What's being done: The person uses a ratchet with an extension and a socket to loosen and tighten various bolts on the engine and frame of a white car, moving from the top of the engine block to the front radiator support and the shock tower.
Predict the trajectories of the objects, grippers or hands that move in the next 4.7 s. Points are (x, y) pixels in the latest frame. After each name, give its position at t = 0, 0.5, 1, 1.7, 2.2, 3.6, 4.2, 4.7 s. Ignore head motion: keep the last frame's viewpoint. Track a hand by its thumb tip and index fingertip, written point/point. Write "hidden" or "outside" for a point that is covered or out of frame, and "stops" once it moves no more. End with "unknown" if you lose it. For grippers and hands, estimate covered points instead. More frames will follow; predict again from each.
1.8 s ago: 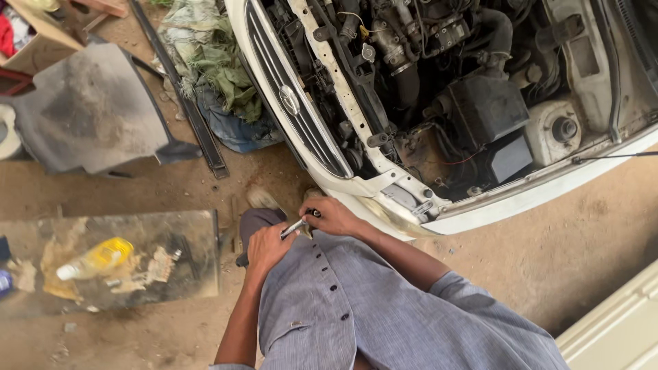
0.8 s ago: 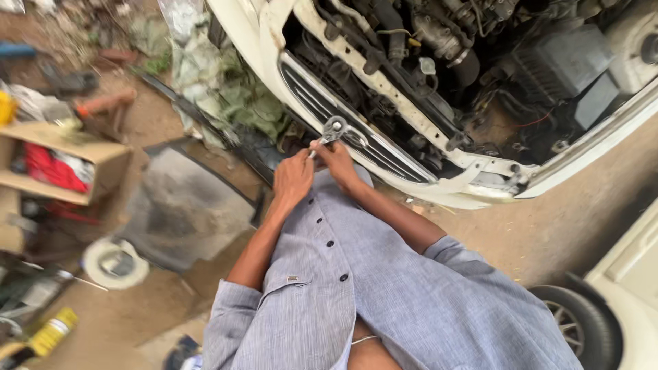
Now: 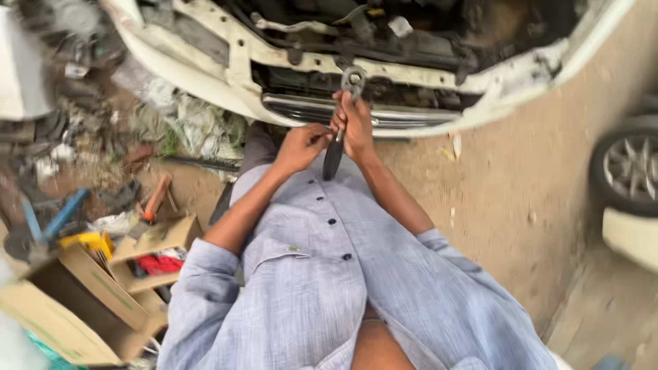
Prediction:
chrome ratchet wrench with black grip and socket extension: (341, 127) (347, 131) (348, 99) outside outside outside outside outside
left hand: (330, 146)/(331, 138) (289, 133)/(294, 130) (256, 89)/(261, 89) (221, 115)/(225, 111) (222, 119)/(225, 115) (217, 124)/(221, 120) (218, 121)/(221, 118) (220, 118)/(224, 114)
right hand: (351, 105)/(337, 111) (359, 106)/(339, 121) (350, 65)/(343, 76) outside outside outside outside outside

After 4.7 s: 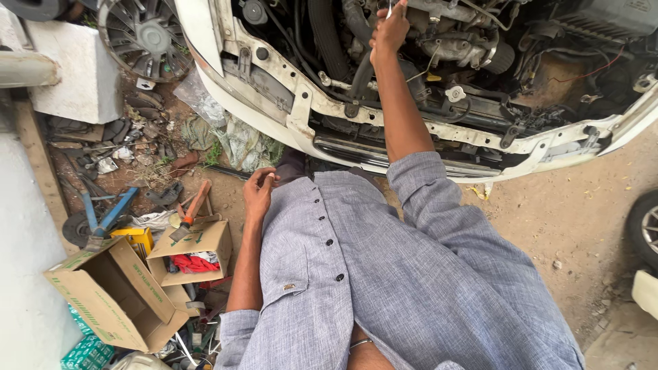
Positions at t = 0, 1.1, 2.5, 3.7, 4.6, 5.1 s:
chrome ratchet wrench with black grip and socket extension: (378, 39) (448, 7) (412, 12) (385, 12) outside (427, 2)
left hand: (271, 174)/(275, 170) (272, 177)/(275, 173) (394, 9)/outside outside outside outside
right hand: (405, 5)/(381, 18) outside outside/(404, 18) (377, 40)/(393, 14) outside (421, 10)/(436, 18)

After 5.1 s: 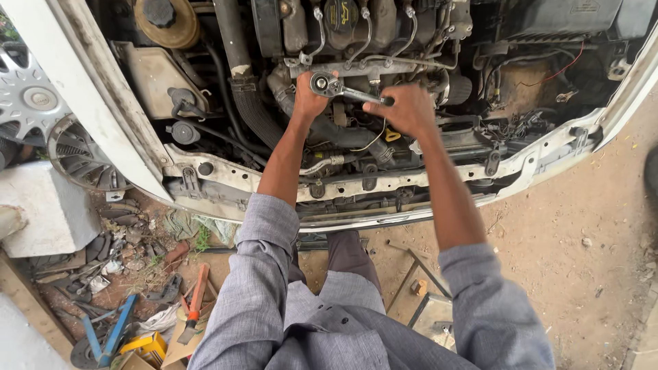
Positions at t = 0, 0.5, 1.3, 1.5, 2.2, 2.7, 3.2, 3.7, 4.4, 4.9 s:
chrome ratchet wrench with black grip and socket extension: (367, 98) (368, 107) (388, 101) (383, 104) (397, 62) (351, 126) (398, 75) (361, 124) (374, 123) (398, 68)
left hand: (336, 76)/(328, 88) (343, 76)/(338, 79) (363, 69)/(362, 71) (366, 68)/(360, 76) (361, 78)/(353, 84) (363, 74)/(352, 81) (358, 77)/(356, 76) (363, 70)/(347, 87) (364, 77)/(354, 86) (364, 87)/(359, 87)
right hand: (364, 113)/(382, 104) (363, 115)/(382, 116) (385, 113)/(403, 120) (378, 119)/(397, 126) (408, 58)/(413, 44) (348, 165)/(369, 132) (425, 89)/(428, 63) (369, 161)/(383, 147) (386, 160)/(400, 139) (421, 70)/(422, 49)

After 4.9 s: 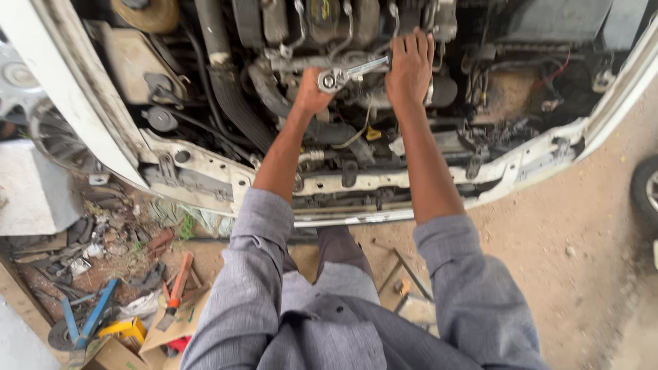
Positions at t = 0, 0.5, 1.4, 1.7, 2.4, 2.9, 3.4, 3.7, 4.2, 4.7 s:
chrome ratchet wrench with black grip and socket extension: (374, 65) (362, 104) (352, 121) (351, 119) (365, 63) (366, 66) (368, 69) (373, 71) (373, 65) (368, 61)
left hand: (342, 83)/(337, 83) (332, 79)/(322, 71) (341, 74)/(334, 80) (346, 66)/(336, 65) (334, 75)/(331, 77) (337, 76)/(335, 76) (340, 80)/(336, 80) (342, 76)/(338, 73) (333, 95)/(322, 71) (276, 243)/(278, 239)
right hand: (398, 67)/(397, 46) (369, 123)/(380, 108) (348, 145)/(355, 147) (346, 139)/(354, 143) (377, 67)/(378, 53) (387, 71)/(389, 66) (391, 71)/(393, 62) (392, 74)/(394, 68) (394, 71)/(395, 69) (386, 65)/(390, 62)

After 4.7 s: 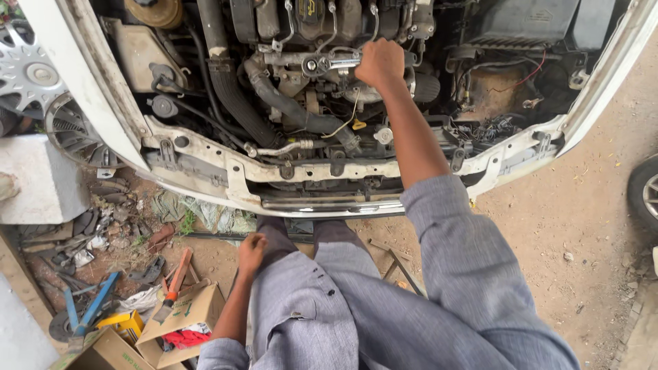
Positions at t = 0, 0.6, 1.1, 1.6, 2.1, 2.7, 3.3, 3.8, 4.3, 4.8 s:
chrome ratchet wrench with black grip and socket extension: (353, 62) (350, 51) (353, 7) outside outside (321, 20) (313, 63) (306, 239) (309, 243) (312, 248)
left hand: (263, 234)/(265, 231) (269, 251)/(271, 248) (266, 254)/(268, 251) (257, 249)/(258, 246) (238, 249)/(240, 246) (229, 251)/(232, 248) (220, 230)/(222, 227) (258, 202)/(264, 208) (271, 200)/(271, 211) (279, 206)/(277, 218)
right hand: (369, 66)/(373, 63) (359, 52)/(365, 52) (354, 14)/(373, 22) outside outside/(341, 2) unknown

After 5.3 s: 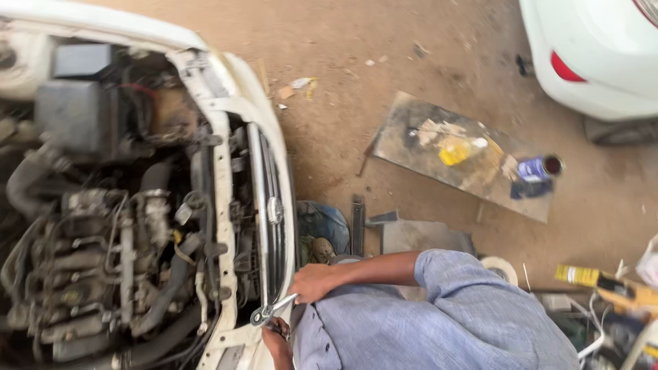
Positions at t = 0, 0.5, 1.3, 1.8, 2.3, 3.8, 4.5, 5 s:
chrome ratchet wrench with black grip and socket extension: (287, 301) (284, 294) outside outside (246, 354) (244, 358) (241, 347) (227, 333)
left hand: (261, 315)/(275, 319) (247, 319)/(276, 327) outside outside/(222, 369) (230, 362)/(241, 360) (227, 364)/(240, 367) (208, 361)/(218, 360) (187, 344)/(202, 336)
right hand: (300, 304)/(298, 300) (297, 301)/(296, 295) outside outside outside/(246, 357) outside/(243, 361) (250, 360)/(256, 338) (238, 342)/(238, 324)

